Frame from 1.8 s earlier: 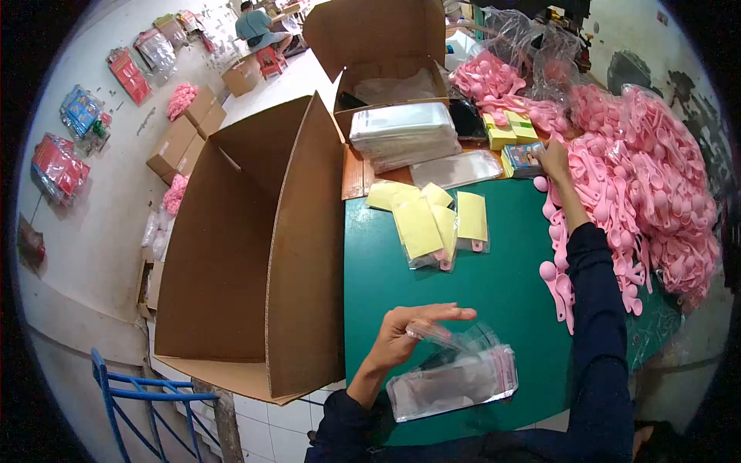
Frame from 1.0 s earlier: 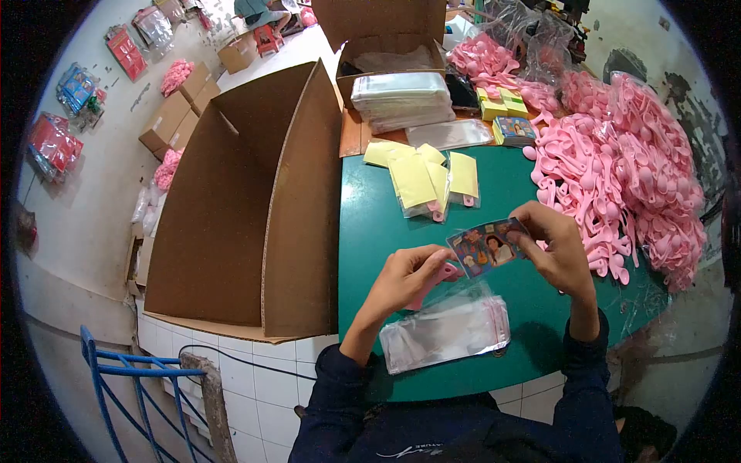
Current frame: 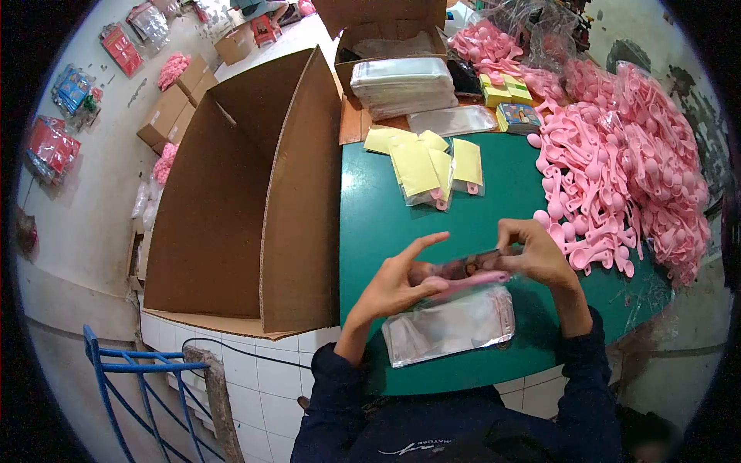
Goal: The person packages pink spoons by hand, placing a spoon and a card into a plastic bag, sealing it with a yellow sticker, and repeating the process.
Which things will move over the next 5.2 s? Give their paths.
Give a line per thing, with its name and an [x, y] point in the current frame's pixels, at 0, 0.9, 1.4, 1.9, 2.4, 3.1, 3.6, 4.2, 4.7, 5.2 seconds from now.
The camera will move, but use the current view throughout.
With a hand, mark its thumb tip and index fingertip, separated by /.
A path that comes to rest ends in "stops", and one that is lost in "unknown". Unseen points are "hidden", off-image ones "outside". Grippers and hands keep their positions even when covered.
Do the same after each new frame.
picture card with yellow back: [462, 267] [453, 254] [454, 254] [450, 256] [451, 246] [451, 255] [450, 253] [435, 198] [387, 195] [387, 195]
clear plastic bag: [463, 275] [451, 263] [454, 263] [450, 265] [450, 255] [452, 259] [450, 258] [436, 203] [391, 199] [391, 199]
pink plastic spoon: [463, 282] [458, 289] [460, 289] [461, 288] [459, 280] [465, 286] [468, 283] [454, 234] [411, 213] [411, 213]
pink plastic spoon: [561, 248] [561, 248] [561, 248] [561, 248] [561, 248] [561, 248] [561, 248] [561, 248] [568, 252] [507, 294]
left hand: [445, 282]/[440, 232] [435, 297]/[426, 263] [431, 302]/[428, 270] [438, 297]/[429, 259] [454, 303]/[453, 281] [450, 307]/[445, 293] [448, 290]/[437, 287] [434, 234]/[424, 205] [475, 293]/[471, 279] [462, 284]/[458, 278]
right hand: [488, 266]/[496, 257] [466, 307]/[463, 282] [446, 327]/[449, 309] [492, 353]/[494, 337] [486, 300]/[481, 276] [477, 292]/[479, 282] [479, 271]/[482, 271] [545, 246]/[554, 229] [571, 245]/[575, 235] [515, 303]/[513, 290]

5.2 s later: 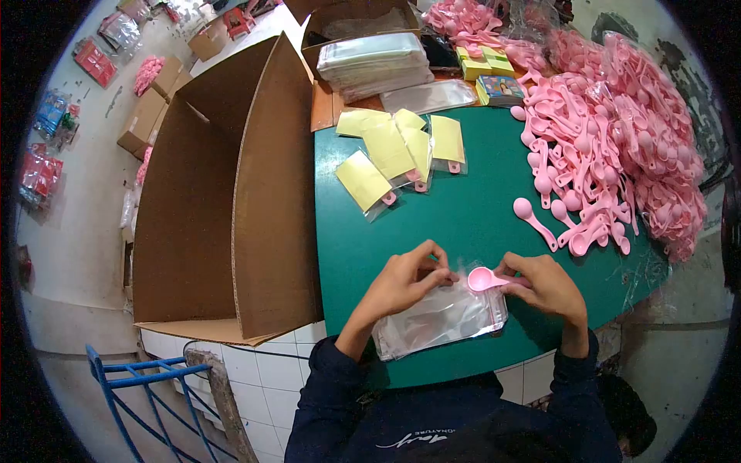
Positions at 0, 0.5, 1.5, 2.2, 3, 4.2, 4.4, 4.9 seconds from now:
pink plastic spoon: [496, 280] [482, 260] [422, 249] [423, 261] [440, 295] hidden hidden [445, 259]
clear plastic bag: [438, 301] [438, 278] [440, 268] [438, 252] [455, 273] [435, 231] [436, 230] [432, 238]
picture card with yellow back: hidden [499, 87] [499, 88] [466, 209] [464, 259] [435, 215] [435, 216] [432, 225]
left hand: [446, 272]/[441, 265] [441, 259]/[441, 244] [401, 244]/[443, 244] [417, 217]/[438, 225] [461, 253]/[465, 219] [422, 281]/[414, 244] [424, 280]/[417, 244] [416, 271]/[414, 238]
right hand: [504, 289]/[502, 274] [505, 260]/[504, 250] [501, 75]/[510, 78] [495, 191]/[498, 181] [483, 257]/[488, 243] [447, 296]/[446, 277] [440, 294]/[442, 278] [492, 317]/[493, 300]

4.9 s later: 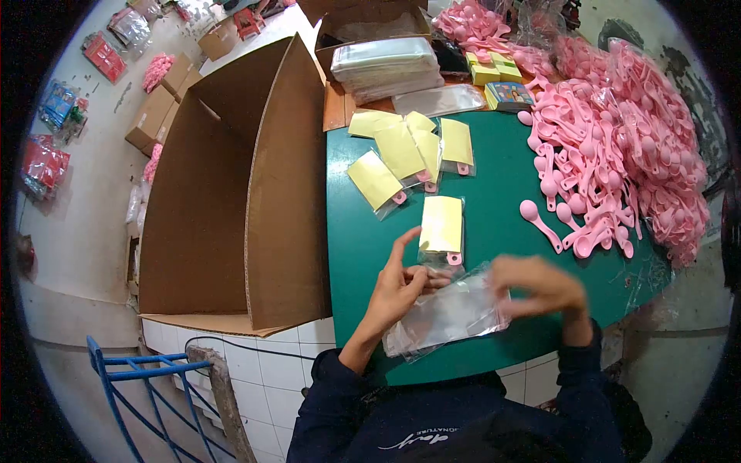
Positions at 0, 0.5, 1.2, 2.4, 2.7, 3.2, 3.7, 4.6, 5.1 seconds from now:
pink plastic spoon: [454, 257] [458, 257] [469, 262] [417, 178] [401, 179] stops
clear plastic bag: [441, 236] [443, 236] [444, 234] [390, 162] [375, 165] stops
picture card with yellow back: [441, 223] [442, 222] [443, 230] [384, 158] [372, 161] stops
pink plastic spoon: [540, 225] [540, 225] [540, 225] [540, 225] [533, 213] [509, 266] [495, 243] [492, 249] [473, 253]
clear plastic bag: hidden hidden hidden [447, 312] [448, 310] [456, 302] [449, 282] [454, 277] [471, 248]
left hand: [426, 268]/[424, 236] [425, 269]/[437, 264] [437, 266]/[430, 265] [405, 203]/[395, 177] [471, 290]/[465, 274] [454, 272]/[448, 265] [454, 268]/[450, 256] [457, 267]/[458, 249] [456, 243]/[467, 251]
right hand: [499, 312]/[500, 296] [460, 272]/[466, 252] [472, 252]/[474, 254] [543, 236]/[548, 214] [545, 234]/[544, 223] [527, 253]/[526, 248] [521, 234]/[529, 219] [517, 234]/[530, 218] [499, 231]/[494, 225]

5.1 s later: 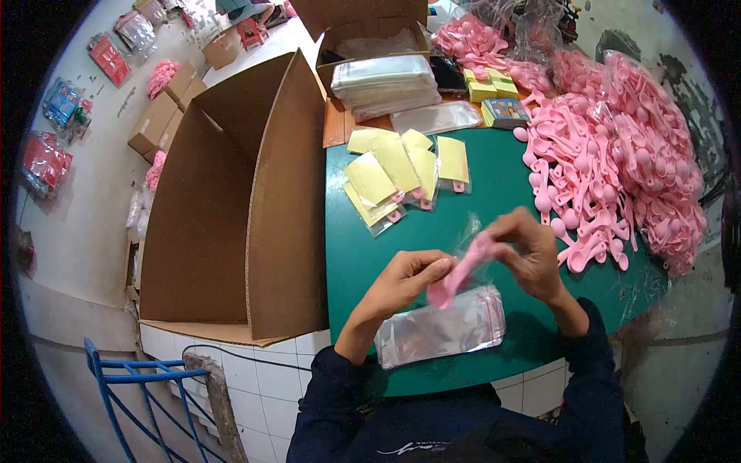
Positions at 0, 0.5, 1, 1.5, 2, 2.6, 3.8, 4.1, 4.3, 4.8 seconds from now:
pink plastic spoon: [461, 272] [427, 273] [423, 274] [439, 295] [450, 274] hidden [455, 271] [456, 268] stops
clear plastic bag: [461, 266] [446, 247] [446, 250] [455, 281] [456, 267] [452, 236] [448, 248] [447, 244] [443, 244] [438, 244]
picture card with yellow back: [507, 109] [505, 109] [485, 162] [467, 269] [456, 256] [451, 221] [450, 235] [449, 233] [444, 232] [436, 238]
left hand: [448, 260]/[459, 268] [416, 236]/[438, 241] [417, 238]/[433, 244] [446, 269]/[448, 264] [425, 277]/[427, 238] [431, 276]/[419, 248] [428, 280]/[427, 255] [436, 274]/[439, 260] [431, 281]/[439, 265] [438, 283]/[431, 278]
right hand: [489, 250]/[485, 243] [523, 100]/[527, 101] [507, 154]/[509, 140] [484, 268]/[486, 254] [485, 264]/[497, 257] [465, 286]/[458, 256] [586, 257]/[587, 253] [494, 293]/[507, 248] [453, 282]/[461, 263] [465, 270]/[467, 267]

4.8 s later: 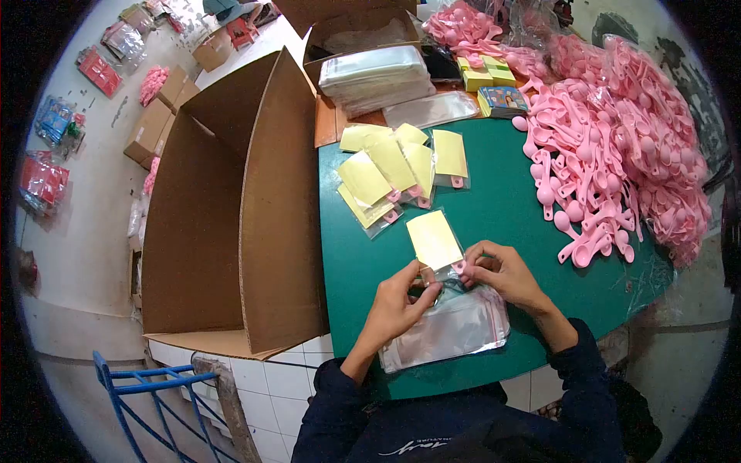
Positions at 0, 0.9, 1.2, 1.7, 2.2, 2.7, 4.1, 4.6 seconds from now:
pink plastic spoon: [460, 267] [454, 272] [401, 196] [391, 197] stops
clear plastic bag: [437, 245] [435, 247] [374, 179] [365, 182] stops
picture card with yellow back: [434, 240] [433, 241] [369, 175] [363, 177] stops
pink plastic spoon: [567, 226] [567, 226] [567, 226] [555, 233] [488, 268] [483, 292] [445, 261] [413, 267]
clear plastic bag: hidden hidden [451, 309] [441, 313] [445, 310] [451, 309] [443, 256] [427, 256]
left hand: [437, 286]/[431, 280] [428, 275]/[421, 248] [386, 222]/[370, 208] [453, 302]/[450, 269] [458, 290]/[448, 262] [460, 294]/[457, 264] [438, 247]/[457, 242] [413, 246]/[442, 240]
right hand: [466, 272]/[468, 268] [479, 252]/[477, 229] [568, 229]/[573, 215] [556, 232]/[560, 219] [501, 268]/[498, 253] [490, 287]/[487, 281] [492, 236]/[479, 215] [518, 90]/[528, 90]

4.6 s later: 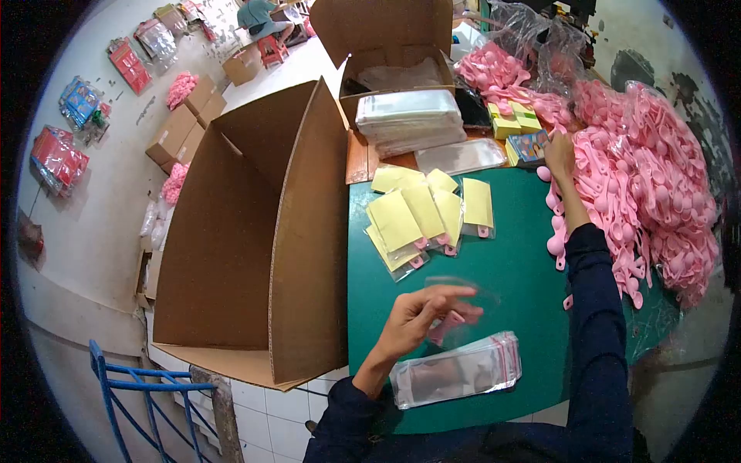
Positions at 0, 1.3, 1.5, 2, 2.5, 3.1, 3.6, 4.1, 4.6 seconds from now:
pink plastic spoon: [452, 323] [463, 340] [459, 342] [468, 345] [472, 342] hidden hidden [470, 320] [476, 320]
clear plastic bag: [461, 310] [487, 339] [485, 337] [476, 344] [484, 332] [463, 297] [464, 296] [461, 302] [467, 303]
picture card with yellow back: [528, 146] [495, 321] [491, 321] [477, 331] [475, 322] [463, 281] [463, 281] [461, 287] [466, 288]
left hand: [446, 298]/[471, 293] [471, 321]/[471, 313] [472, 324]/[471, 316] [480, 336]/[471, 279] [456, 346]/[453, 288] [446, 325]/[430, 291] [445, 329]/[440, 298] [444, 324]/[439, 290] [449, 324]/[464, 321]
right hand: [544, 140]/[553, 139] [520, 316]/[520, 309] [513, 318]/[520, 307] [488, 337]/[494, 327] [504, 321]/[506, 313] [479, 337]/[472, 318] [459, 351]/[462, 337] [479, 374]/[483, 362] [520, 338]/[532, 301]

